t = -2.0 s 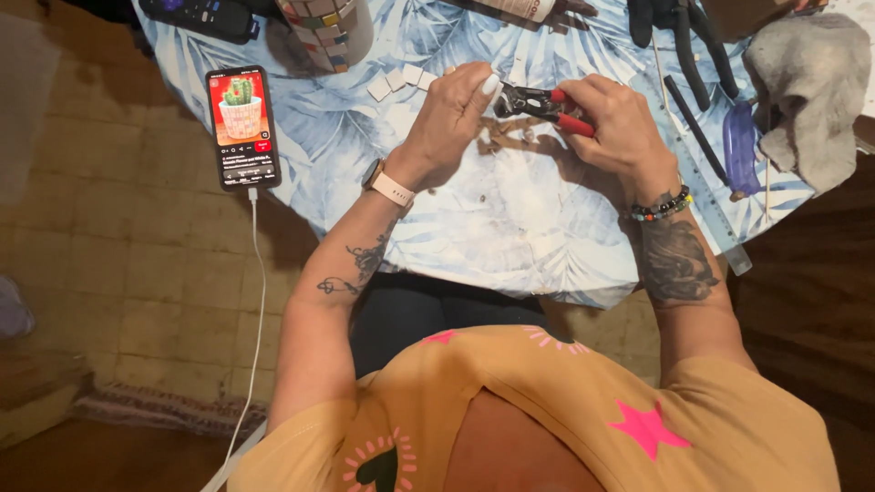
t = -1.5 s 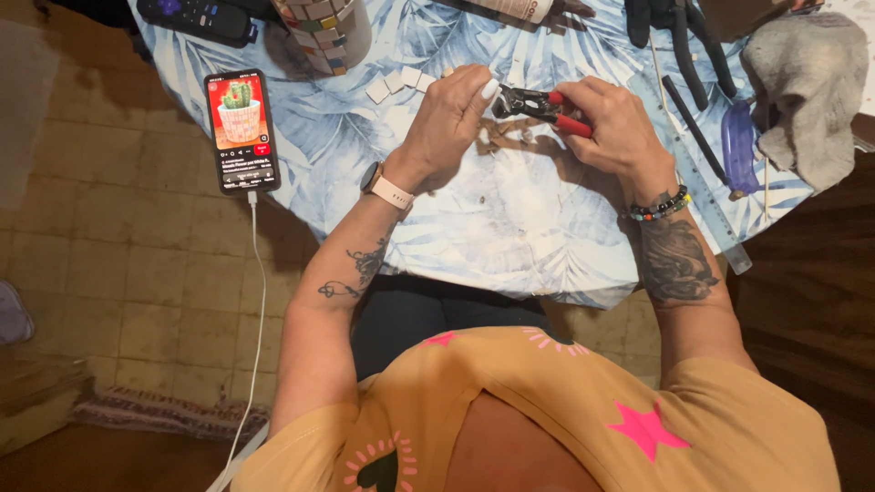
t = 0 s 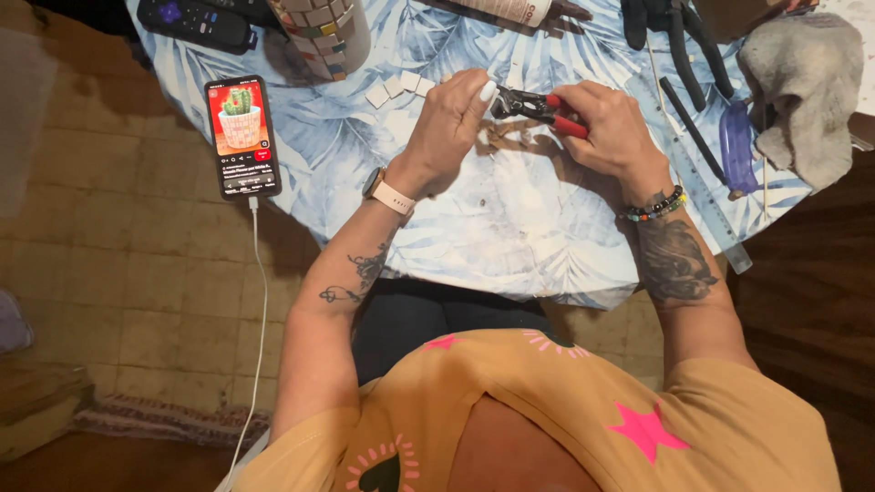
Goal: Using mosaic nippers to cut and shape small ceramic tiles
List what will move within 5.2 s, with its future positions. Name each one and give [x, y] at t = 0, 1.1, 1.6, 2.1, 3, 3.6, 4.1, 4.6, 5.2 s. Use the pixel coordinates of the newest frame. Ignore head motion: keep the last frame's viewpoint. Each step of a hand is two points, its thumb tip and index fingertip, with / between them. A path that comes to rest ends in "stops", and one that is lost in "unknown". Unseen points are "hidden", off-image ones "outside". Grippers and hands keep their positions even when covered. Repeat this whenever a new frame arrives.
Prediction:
red-handled mosaic nippers: [537, 108] [537, 110] [539, 106] [537, 109] [564, 75] [548, 93] [537, 111] stops
small white ceramic tile: [491, 93] [493, 96] [496, 94] [495, 96] [476, 76] [479, 73] [496, 92] stops
left hand: [487, 87]/[474, 112] [487, 94]/[474, 115] [490, 91]/[477, 112] [490, 92]/[480, 112] [465, 65]/[454, 103] [475, 73]/[456, 100] [490, 84]/[470, 111] [495, 86]/[478, 114] [489, 93]/[474, 115]
right hand: [560, 127]/[555, 101] [570, 131]/[575, 120] [566, 128]/[559, 101] [563, 128]/[557, 109] [572, 112]/[568, 91] [565, 118]/[563, 107] [564, 130]/[555, 106] stops

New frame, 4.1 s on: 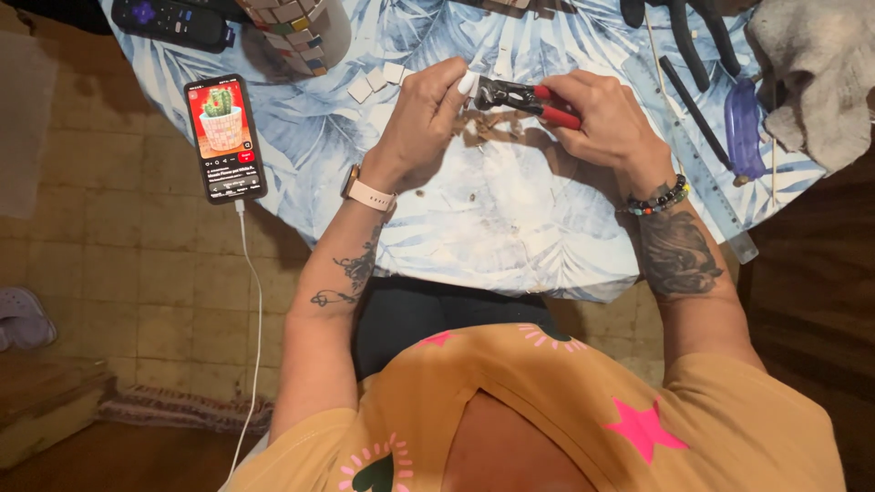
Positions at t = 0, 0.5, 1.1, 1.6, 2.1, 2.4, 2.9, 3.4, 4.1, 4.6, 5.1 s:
red-handled mosaic nippers: [524, 100] [525, 101] [525, 102] [524, 100] [525, 97] [525, 99] [527, 99] [536, 79] [549, 57] [566, 69] [563, 111]
small white ceramic tile: [472, 85] [475, 87] [474, 89] [471, 89] [469, 87] [474, 89] [474, 91] [466, 80] [467, 85] [471, 101] [486, 107]
left hand: [465, 77]/[446, 106] [468, 79]/[454, 109] [465, 86]/[451, 110] [464, 87]/[455, 105] [463, 83]/[449, 110] [463, 88]/[449, 110] [468, 86]/[452, 110] [456, 79]/[445, 106] [471, 91]/[448, 112] [475, 120]/[450, 123] [487, 104]/[465, 111]
right hand: [552, 119]/[542, 93] [553, 119]/[544, 96] [556, 121]/[546, 98] [565, 117]/[562, 107] [555, 119]/[542, 89] [555, 120]/[544, 93] [555, 120]/[545, 96] [560, 102]/[563, 91] [565, 95]/[562, 86] [550, 108]/[539, 87] [514, 139]/[521, 134]

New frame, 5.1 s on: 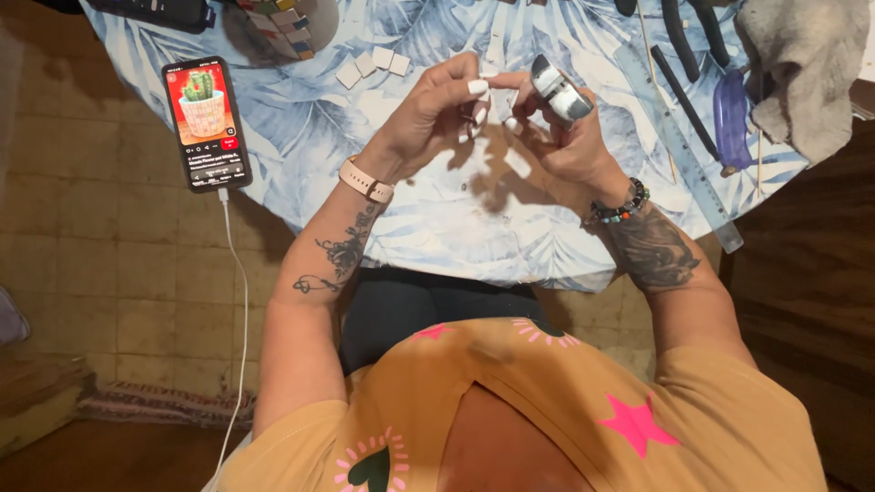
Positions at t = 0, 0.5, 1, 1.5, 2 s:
red-handled mosaic nippers: [561, 98] [561, 87] [542, 106] [528, 99] [562, 43]
small white ceramic tile: [483, 93] [484, 107] [492, 119] [494, 92] [459, 79]
left hand: [484, 90]/[461, 97] [490, 113]/[468, 105] [497, 124]/[480, 97] [494, 92]/[482, 124] [432, 52]/[459, 99]
right hand: [510, 127]/[518, 122] [492, 124]/[514, 102] [502, 127]/[507, 102] [506, 108]/[516, 86] [544, 63]/[549, 56]

